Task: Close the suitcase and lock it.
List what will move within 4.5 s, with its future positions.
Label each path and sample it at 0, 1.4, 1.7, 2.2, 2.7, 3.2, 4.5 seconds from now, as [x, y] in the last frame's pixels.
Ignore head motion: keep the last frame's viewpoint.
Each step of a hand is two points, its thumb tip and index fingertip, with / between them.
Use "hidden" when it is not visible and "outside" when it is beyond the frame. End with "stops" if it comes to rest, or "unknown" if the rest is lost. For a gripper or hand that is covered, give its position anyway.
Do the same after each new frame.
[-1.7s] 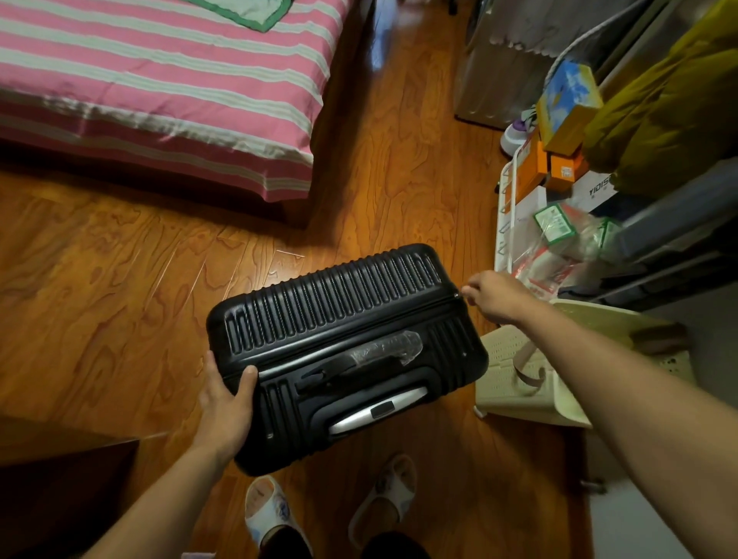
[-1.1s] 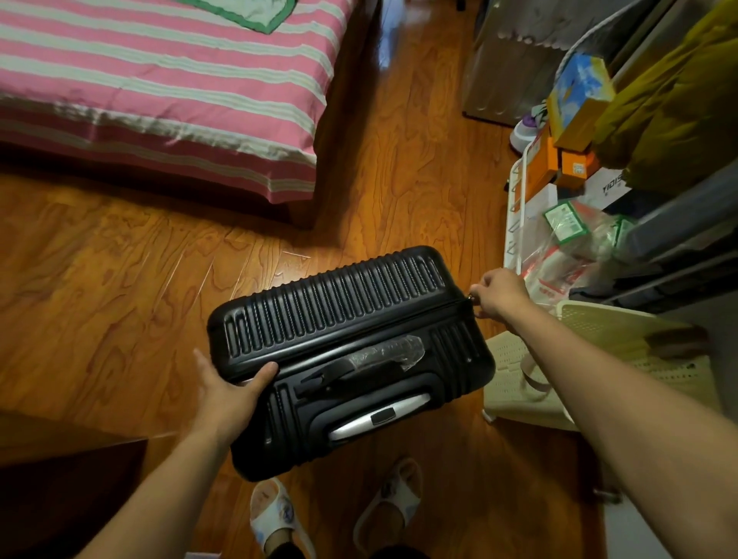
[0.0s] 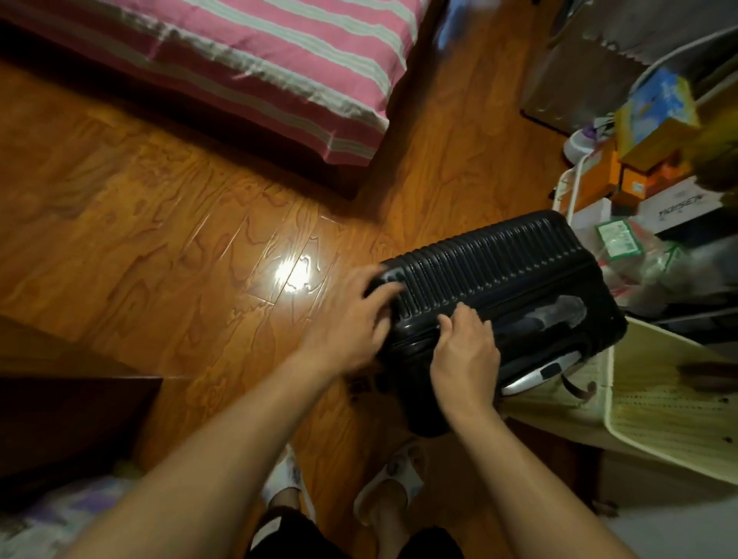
black hard-shell suitcase: [490, 311] [403, 288] [393, 306] [334, 270] [360, 259] [422, 283] [418, 296]
left hand: [389, 311]/[400, 283] [402, 286]/[401, 243] [392, 286]/[397, 247] [330, 284]/[309, 260] [353, 260]/[335, 232] [377, 250]/[386, 234] [401, 237]/[400, 248]
right hand: [444, 318]/[445, 323] [434, 300]/[432, 301] [432, 305]/[430, 304] [354, 219]/[362, 183] [374, 219]/[395, 193] [397, 224]/[420, 171] [416, 248]/[429, 199]

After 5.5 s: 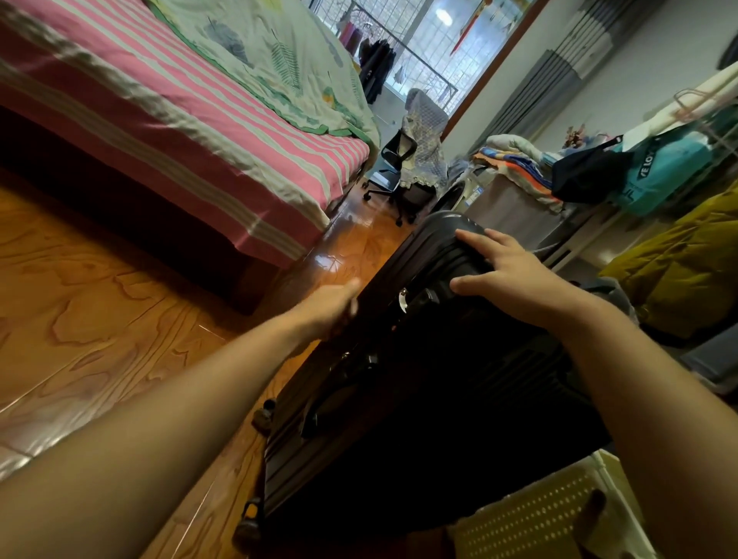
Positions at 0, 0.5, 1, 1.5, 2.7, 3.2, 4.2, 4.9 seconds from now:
black hard-shell suitcase: [432, 380] [433, 383] [427, 371] [427, 374] [426, 383] [425, 384] [529, 353] [559, 276]
left hand: [360, 289]/[359, 313] [343, 362]/[341, 369] [342, 343]/[352, 355] [377, 311]/[373, 322] [386, 302]/[387, 313] [381, 313]/[388, 321] [546, 298]/[506, 267] [486, 224]/[470, 201]
right hand: [447, 283]/[453, 228] [448, 283]/[454, 226] [442, 275]/[448, 220] [442, 275]/[447, 221] [443, 277]/[448, 222] [443, 279]/[447, 223] [590, 282]/[577, 275] [618, 324]/[597, 304]

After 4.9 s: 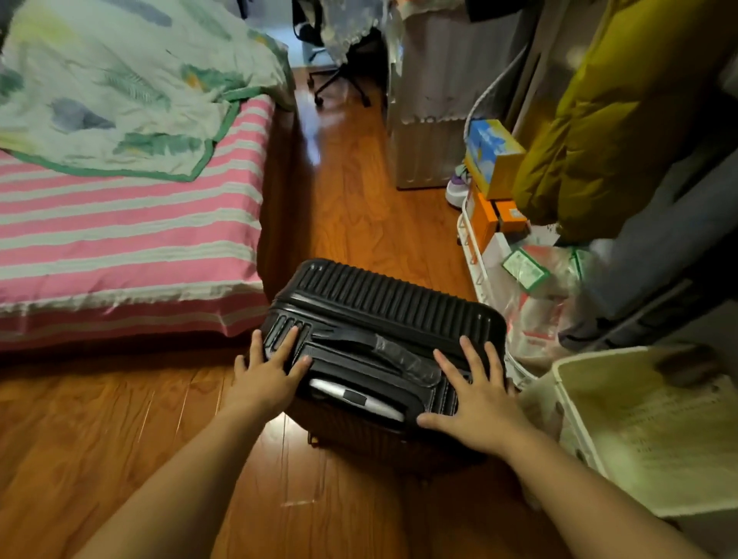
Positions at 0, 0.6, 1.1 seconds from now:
black hard-shell suitcase: [386, 357] [395, 186] [416, 118]
left hand: [307, 356]/[293, 324] [374, 185]/[365, 164] [393, 120]/[400, 113]
right hand: [418, 418]/[438, 348] [391, 231]/[420, 195] [403, 148]/[433, 124]

